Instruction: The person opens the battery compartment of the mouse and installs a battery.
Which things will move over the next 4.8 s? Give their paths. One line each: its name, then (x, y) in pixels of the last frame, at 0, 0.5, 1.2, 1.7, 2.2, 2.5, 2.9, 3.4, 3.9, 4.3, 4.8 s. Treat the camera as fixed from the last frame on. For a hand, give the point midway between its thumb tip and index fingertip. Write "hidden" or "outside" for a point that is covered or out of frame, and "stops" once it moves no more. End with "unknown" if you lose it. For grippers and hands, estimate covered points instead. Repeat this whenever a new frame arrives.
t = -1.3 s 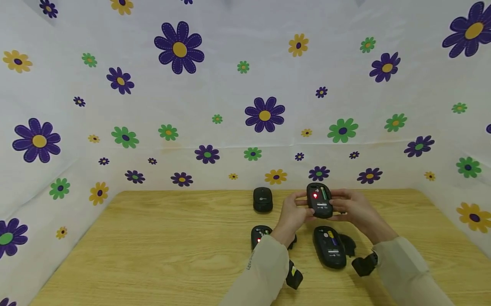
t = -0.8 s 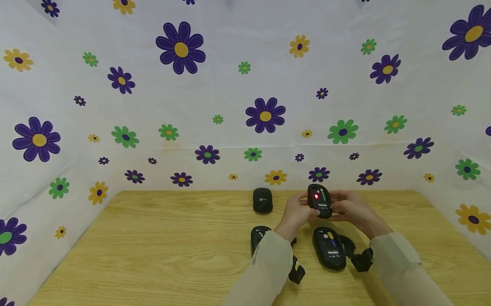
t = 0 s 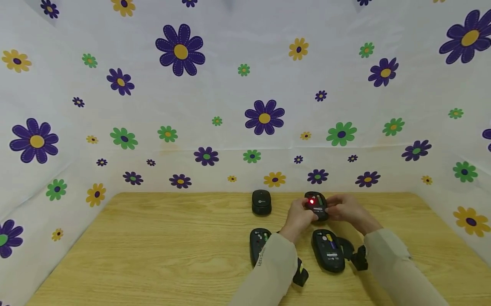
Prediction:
left hand: (312, 207) (315, 208) (313, 199) (296, 188) (279, 184) (273, 184) (267, 186) (261, 186) (256, 189) (252, 191) (251, 191)
right hand: (326, 204) (324, 205) (329, 197) (322, 187) (308, 184) (301, 184) (291, 186) (283, 188) (277, 192) stops

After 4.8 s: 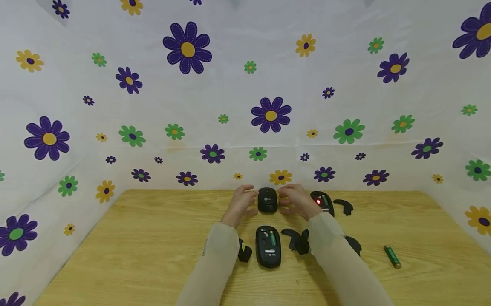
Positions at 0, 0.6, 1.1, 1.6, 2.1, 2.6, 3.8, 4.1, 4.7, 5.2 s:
black wireless mouse with white logo: (267, 200) (267, 200) (266, 201) (268, 199) (268, 195) (265, 198) (268, 210) (268, 214) (274, 217) (280, 220)
left hand: (257, 189) (259, 189) (259, 192) (263, 194) (262, 190) (259, 191) (263, 201) (264, 205) (268, 209) (274, 214)
right hand: (279, 189) (277, 190) (275, 192) (274, 193) (275, 188) (274, 189) (277, 200) (278, 204) (284, 207) (291, 213)

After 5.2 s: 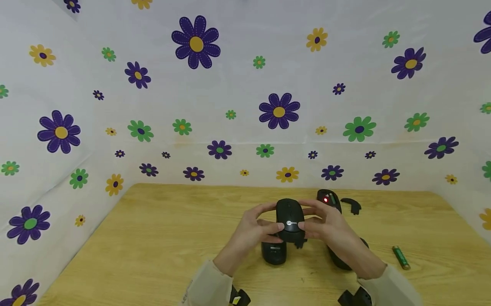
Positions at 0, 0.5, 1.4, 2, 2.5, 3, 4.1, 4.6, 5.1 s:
black wireless mouse with white logo: (290, 220) (297, 228) (300, 236) (301, 239) (301, 237) (300, 233) (298, 240) (300, 242) (301, 244)
left hand: (281, 212) (288, 218) (291, 227) (292, 229) (291, 226) (289, 230) (292, 228) (294, 231) (295, 232)
right hand: (297, 211) (305, 216) (308, 224) (308, 226) (305, 225) (305, 227) (306, 220) stops

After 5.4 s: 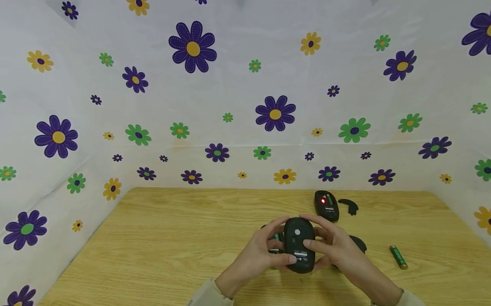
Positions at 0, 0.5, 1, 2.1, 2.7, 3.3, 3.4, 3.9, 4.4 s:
black wireless mouse with white logo: (299, 245) (300, 246) (301, 247) (290, 237) (285, 232) stops
black curved battery cover: hidden hidden (303, 222) (305, 188) (300, 190) (294, 202) (291, 203) (287, 203) (287, 203)
left hand: (293, 234) (295, 235) (295, 235) (284, 226) (279, 223) stops
right hand: (300, 223) (301, 226) (301, 225) (307, 192) (304, 190) (298, 199) (298, 199) (306, 194) (316, 195)

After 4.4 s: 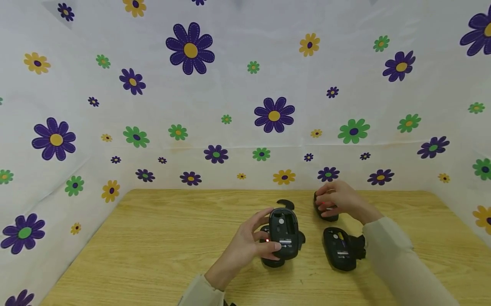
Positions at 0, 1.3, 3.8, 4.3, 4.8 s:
green AA battery: (397, 257) (397, 257) hidden hidden (393, 245)
right hand: (315, 196) (346, 212) unknown

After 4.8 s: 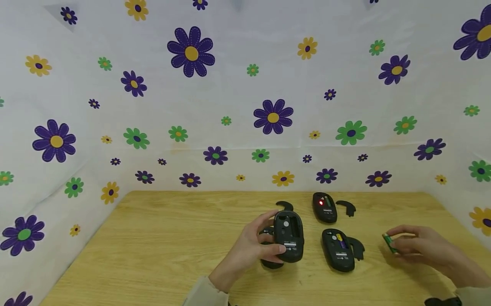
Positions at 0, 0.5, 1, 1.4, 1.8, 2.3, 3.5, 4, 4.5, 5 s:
black wireless mouse with white logo: (288, 236) (290, 239) (293, 239) (298, 240) (302, 241) (306, 239) (302, 239) (302, 238) (303, 244) (302, 252)
green AA battery: (390, 244) (379, 234) (363, 227) (352, 222) (341, 219) (327, 216) (309, 224) (308, 227) (310, 235) (310, 243)
left hand: (282, 226) (284, 227) (287, 228) (290, 228) (294, 229) (299, 227) (294, 227) (294, 226) (296, 232) (296, 240)
right hand: (383, 234) (374, 226) (358, 219) (349, 215) (340, 213) (326, 209) (306, 213) (309, 209) (305, 220) (302, 228)

